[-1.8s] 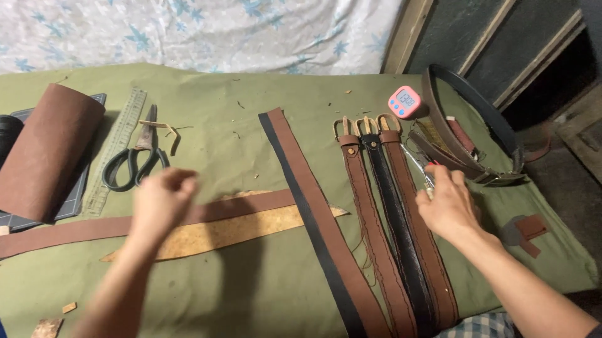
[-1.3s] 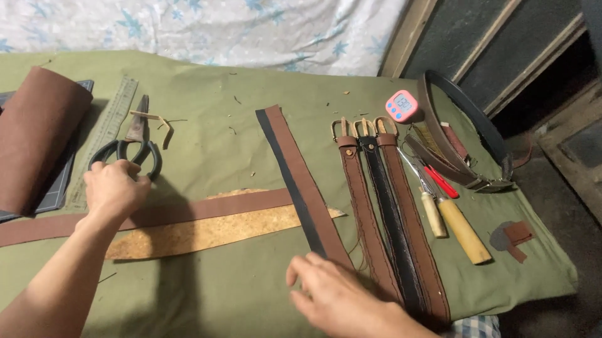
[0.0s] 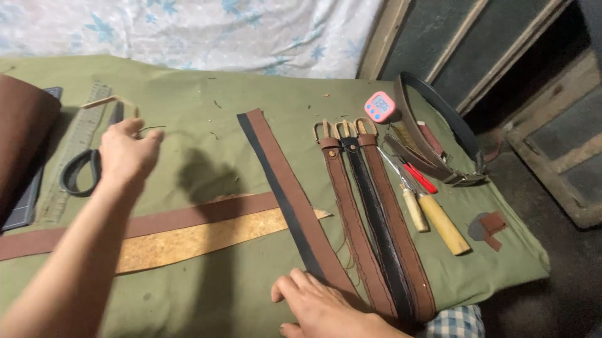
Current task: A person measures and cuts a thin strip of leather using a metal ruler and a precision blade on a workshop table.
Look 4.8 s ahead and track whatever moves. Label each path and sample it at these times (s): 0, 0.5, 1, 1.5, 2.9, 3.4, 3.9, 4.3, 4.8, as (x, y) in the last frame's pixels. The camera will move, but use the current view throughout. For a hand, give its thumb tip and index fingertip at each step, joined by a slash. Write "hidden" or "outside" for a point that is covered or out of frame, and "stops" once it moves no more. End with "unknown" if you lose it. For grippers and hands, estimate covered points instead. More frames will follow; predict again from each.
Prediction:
thin bent tan strip: (117, 99) (366, 187) (346, 186) (315, 173) (172, 164) (67, 159) (64, 163) stops
left hand: (159, 133)/(142, 124) (350, 242)/(363, 230) (334, 221)/(328, 215) (314, 202)/(307, 214) (197, 162)/(188, 152) (87, 171)/(57, 154) (274, 229)/(250, 188) (276, 256)/(262, 206) (277, 254)/(262, 206)
right hand: (287, 329)/(280, 301) (348, 173)/(332, 177) (324, 179)/(312, 175) (306, 184)/(307, 169) (318, 193)/(310, 189) (328, 223)/(315, 222) (451, 183)/(444, 178) (448, 189)/(444, 190) (427, 200)/(434, 197)

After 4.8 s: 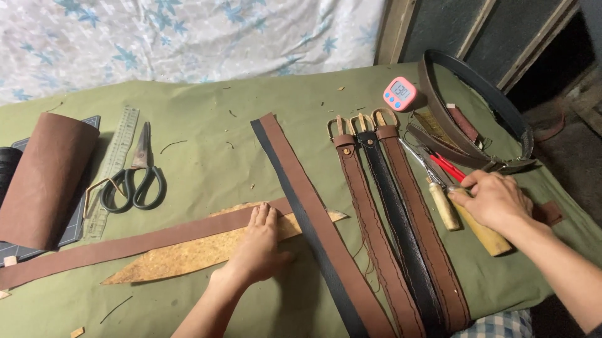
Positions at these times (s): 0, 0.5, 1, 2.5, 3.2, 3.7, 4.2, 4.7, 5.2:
small awl with pale wooden handle: (439, 196) (439, 196) (453, 173) (444, 162) (436, 155) (445, 156) (425, 178) stops
silver pen-like tool: (420, 161) (420, 161) (420, 161) (420, 161) (420, 161) (420, 161) (414, 158) (435, 141) (495, 142)
right hand: (451, 193)/(461, 188) (457, 179)/(460, 179) (452, 189)/(455, 201) (429, 173)/(443, 173) (424, 164)/(435, 162) (440, 167)/(442, 166) (430, 175)/(433, 178) (437, 160)/(439, 153) (499, 180)/(475, 170)

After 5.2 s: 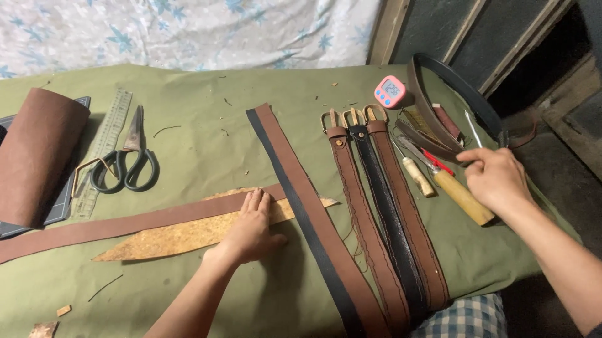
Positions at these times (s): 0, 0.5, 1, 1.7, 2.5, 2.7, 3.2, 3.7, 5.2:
silver pen-like tool: (476, 136) (474, 156) (318, 158) (349, 158) (471, 70) (536, 23) (516, 7) (547, 16) (487, 43)
brown leather strip with dark backing: (320, 217) (320, 217) (318, 215) (333, 212) (567, 74) (560, 70) (572, 42) outside (546, 38)
black leather strip with white backing: (302, 217) (302, 217) (302, 217) (302, 217) (302, 217) (302, 217) (309, 209) (304, 207) (278, 192)
left hand: (284, 241)/(267, 194) (283, 242)/(266, 194) (286, 243)/(266, 196) (285, 243)/(264, 195) (350, 287)/(326, 219) (353, 312)/(326, 221) (293, 171)/(279, 167) (296, 170)/(278, 163) (269, 205)/(254, 208)
right hand: (478, 169)/(458, 161) (455, 186)/(468, 176) (301, 198)/(317, 186) (313, 186)/(319, 185) outside outside outside outside (563, 3)/(525, 24)

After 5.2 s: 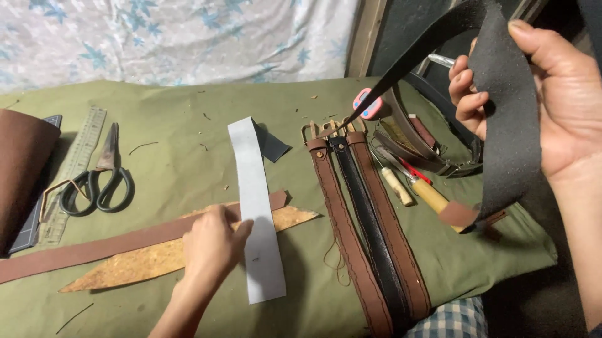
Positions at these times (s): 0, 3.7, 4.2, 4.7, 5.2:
silver pen-like tool: (447, 62) (234, 95) (210, 39) (302, 123) (334, 175)
brown leather strip with dark backing: (500, 56) (202, 114) (138, 90) (99, 193) (97, 201)
black leather strip with white backing: (256, 208) (283, 212) stops
clear ruler: (74, 173) (74, 173) (74, 173) (74, 173) (80, 159)
left hand: (248, 222)/(233, 225) (154, 166)/(153, 135) (185, 136)/(209, 148) (114, 206)/(87, 210) (79, 200)/(59, 202)
right hand: (509, 26)/(478, 45) (249, 93)/(231, 89) (169, 28)/(178, 19) (289, 121)/(281, 109) (335, 176)/(322, 167)

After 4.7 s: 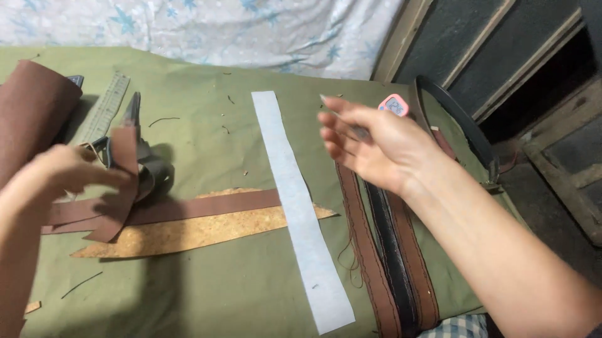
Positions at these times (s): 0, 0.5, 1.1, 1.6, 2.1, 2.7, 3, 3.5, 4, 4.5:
thin bent tan strip: (87, 145) (87, 145) (74, 139) (77, 149) (64, 147) (48, 144) (40, 143) stops
silver pen-like tool: (348, 122) (365, 179) (359, 183) (362, 185) (356, 184) (364, 185) (354, 186) (376, 188) (382, 187) (384, 185)
clear ruler: (103, 117) (97, 125) (96, 131) (107, 132) (104, 129) (98, 125) (148, 96) (304, 146) (311, 143) (313, 140)
left hand: (127, 179)/(98, 179) (85, 168)/(65, 167) (68, 168)/(58, 159) (78, 155)/(71, 148) unknown
right hand: (337, 118)/(327, 104) (367, 180)/(353, 169) (354, 185)/(344, 173) (358, 185)/(349, 174) (358, 184)/(342, 176) (362, 184)/(351, 174) (352, 187)/(341, 177) (378, 190)/(362, 180) (385, 188)/(369, 178) (387, 186)/(372, 177)

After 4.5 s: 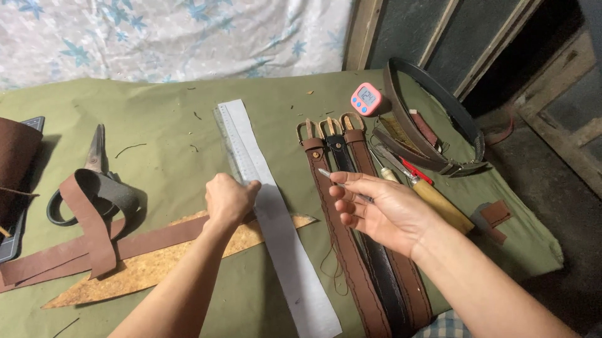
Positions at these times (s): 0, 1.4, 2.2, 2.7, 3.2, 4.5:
left hand: (257, 186)/(239, 194) (256, 186)/(242, 189) (263, 198)/(253, 200) (272, 196)/(245, 196) (274, 195)/(236, 192) (256, 238)/(254, 239)

